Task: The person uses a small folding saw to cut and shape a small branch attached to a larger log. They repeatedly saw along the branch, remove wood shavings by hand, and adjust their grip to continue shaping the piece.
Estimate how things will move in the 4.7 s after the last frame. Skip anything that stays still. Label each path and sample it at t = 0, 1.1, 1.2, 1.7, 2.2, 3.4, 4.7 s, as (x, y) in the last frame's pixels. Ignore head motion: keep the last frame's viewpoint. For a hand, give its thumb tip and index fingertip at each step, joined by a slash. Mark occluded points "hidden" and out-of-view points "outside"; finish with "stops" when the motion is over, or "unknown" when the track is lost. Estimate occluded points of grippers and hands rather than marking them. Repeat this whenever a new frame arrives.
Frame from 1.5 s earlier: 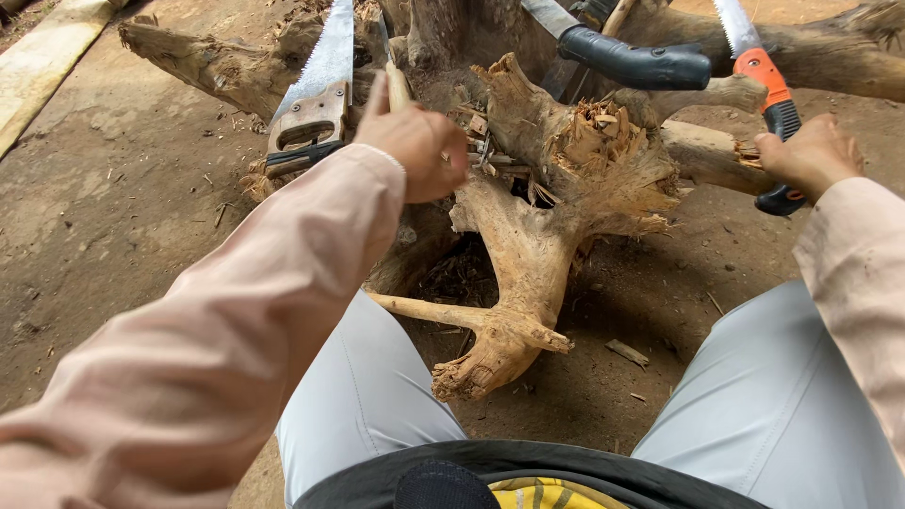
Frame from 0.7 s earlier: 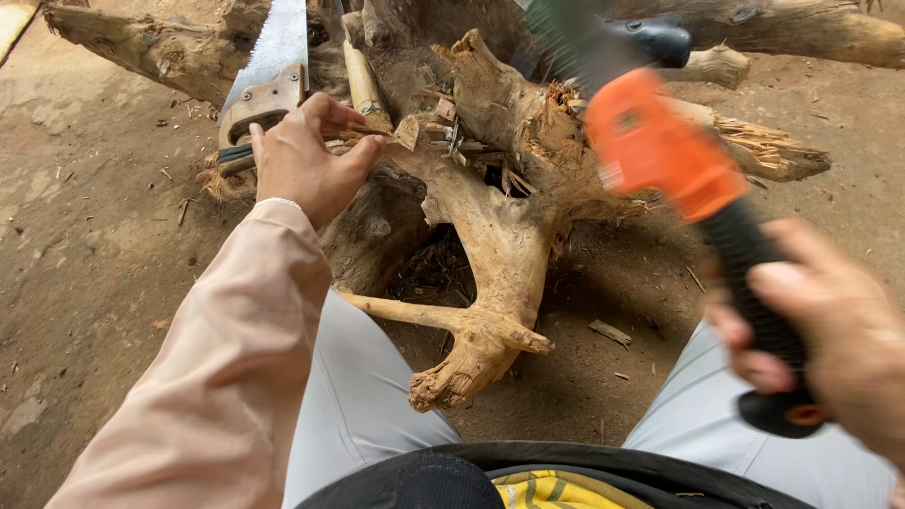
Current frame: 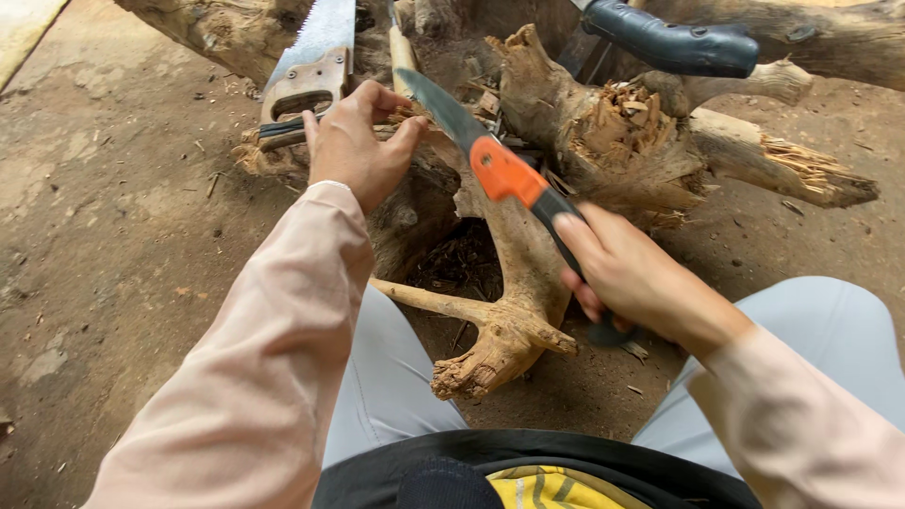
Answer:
orange and black folding saw: (505, 171) (499, 169) (493, 163) (499, 156) (551, 149) (635, 159) (550, 148)
left hand: (421, 120)/(402, 110) (422, 115)/(399, 106) (423, 117)/(399, 106) (420, 117)/(404, 106) (430, 99)/(414, 99) (443, 83)/(428, 69) (433, 89)/(424, 76)
right hand: (567, 231)/(579, 264) (541, 216)/(551, 245) (548, 222)/(557, 247) (554, 204)/(571, 238) (614, 196)/(625, 224) (700, 212)/(719, 239) (610, 213)/(629, 240)

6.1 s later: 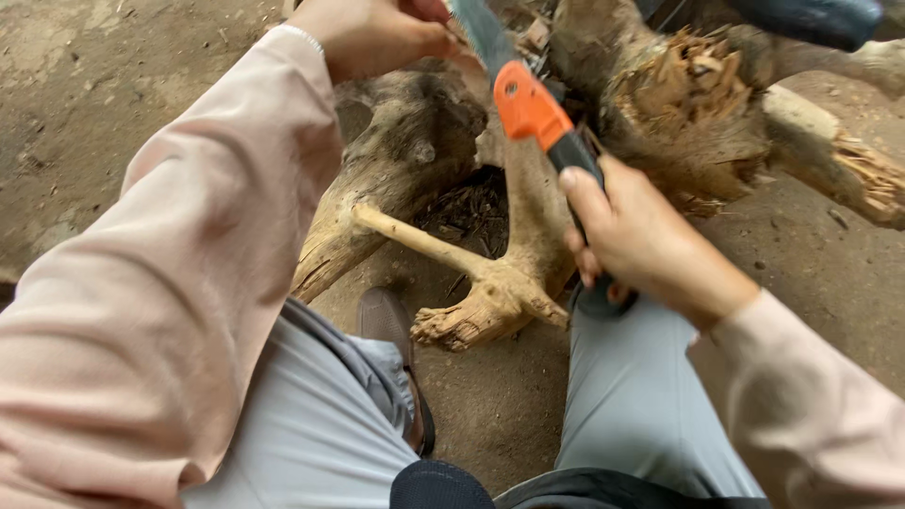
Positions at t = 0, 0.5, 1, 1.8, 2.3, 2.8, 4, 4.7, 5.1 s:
orange and black folding saw: (529, 105) (525, 95) (531, 90) (596, 135) (571, 127) (556, 115) (557, 138) (554, 157) (588, 211)
right hand: (572, 185)/(577, 206) (576, 165)/(590, 202) (595, 163)/(610, 195) (667, 202)/(697, 243) (637, 190)/(660, 226) (614, 175)/(634, 212) (613, 218)/(625, 246) (594, 234)/(602, 261) (628, 292)/(638, 316)

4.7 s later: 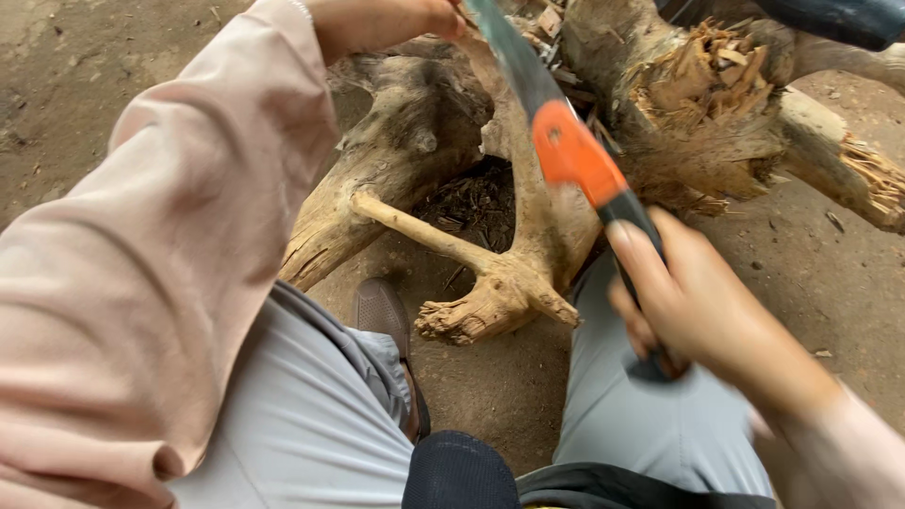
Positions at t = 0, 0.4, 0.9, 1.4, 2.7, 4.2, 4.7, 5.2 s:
orange and black folding saw: (573, 153) (604, 209) (606, 218) (594, 220) (548, 131) (549, 134) (569, 135) (607, 163)
left hand: (461, 27)/(468, 28) (470, 33)/(476, 34) (459, 20)/(455, 36) (448, 24)/(442, 35) (456, 22)/(465, 59) (452, 24)/(467, 66) (449, 21)/(463, 64) (449, 25)/(458, 67)
right hand: (610, 232)/(615, 259) (643, 292)/(650, 316) (647, 303)/(651, 321) (635, 304)/(639, 317) (584, 201)/(588, 232) (588, 208)/(601, 243) (625, 210)/(648, 239) (669, 238)/(691, 274)

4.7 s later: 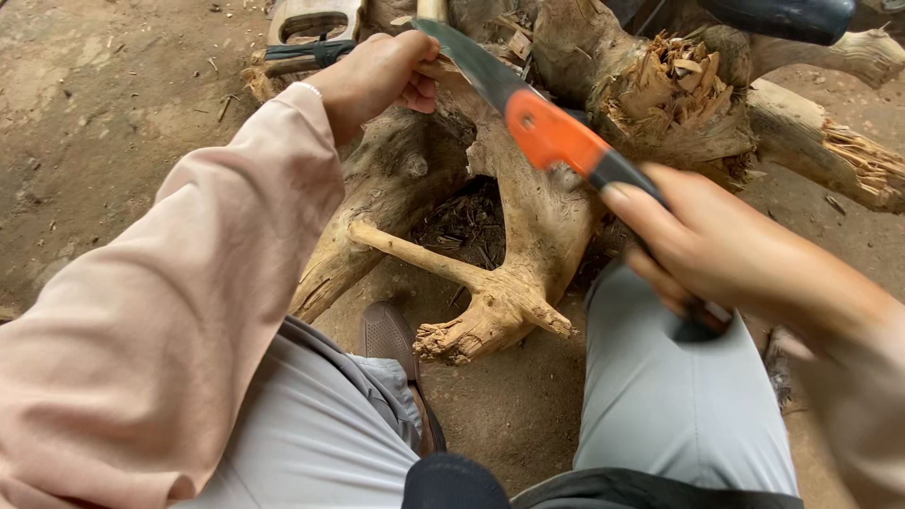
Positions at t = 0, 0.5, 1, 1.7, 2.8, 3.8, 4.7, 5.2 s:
orange and black folding saw: (552, 134) (593, 158) (582, 151) (607, 189) (523, 126) (515, 112) (576, 180) (598, 154)
left hand: (424, 38)/(443, 78) (424, 42)/(439, 81) (427, 41)/(439, 80) (426, 41)/(438, 79) (424, 35)/(439, 71) (428, 32)/(441, 69) (420, 43)/(433, 74) (434, 29)/(424, 63)
right hand: (616, 203)/(643, 230) (663, 226)/(691, 261) (653, 217)/(676, 252) (666, 250)/(674, 281) (560, 194)/(569, 219) (557, 181)/(568, 207) (615, 247)/(626, 271) (644, 213)/(654, 245)

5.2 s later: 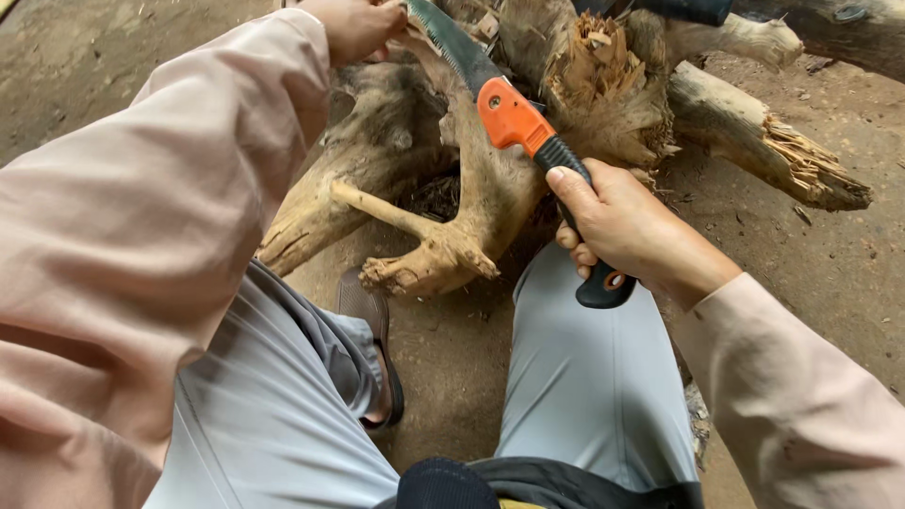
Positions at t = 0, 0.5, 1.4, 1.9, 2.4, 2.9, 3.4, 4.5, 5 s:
orange and black folding saw: (511, 117) (540, 141) (474, 244) (480, 241) (486, 242) (479, 244) (480, 241) (463, 216) (463, 218)
right hand: (546, 173)/(558, 204) (577, 199)/(579, 223) (492, 325)/(498, 352) (512, 328)/(509, 349) (529, 334)/(522, 325) (520, 332)/(508, 342) (520, 330)/(504, 341) (508, 297)/(493, 326) (506, 296)/(492, 328)

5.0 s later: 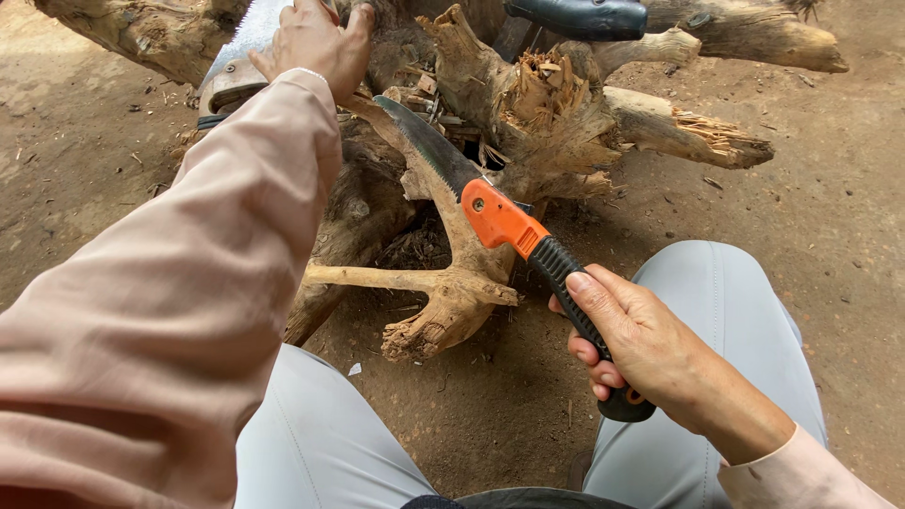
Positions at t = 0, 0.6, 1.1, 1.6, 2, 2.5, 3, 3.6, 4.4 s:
orange and black folding saw: (501, 219) (505, 207) (500, 185) (498, 182) (441, 130) (447, 133) (476, 137) (538, 161) (450, 118)
left hand: (362, 11)/(323, 10) (348, 79)/(350, 121) (351, 76)/(353, 117) (350, 75)/(356, 114) (353, 69)/(350, 103) stops
right hand: (569, 273)/(558, 312) (580, 263)/(577, 303) (566, 223)/(568, 268) (553, 218)/(559, 263) (514, 183)/(517, 219) (512, 184)/(520, 222) (548, 167)/(558, 209) (600, 175)/(610, 227) (531, 142)/(543, 184)

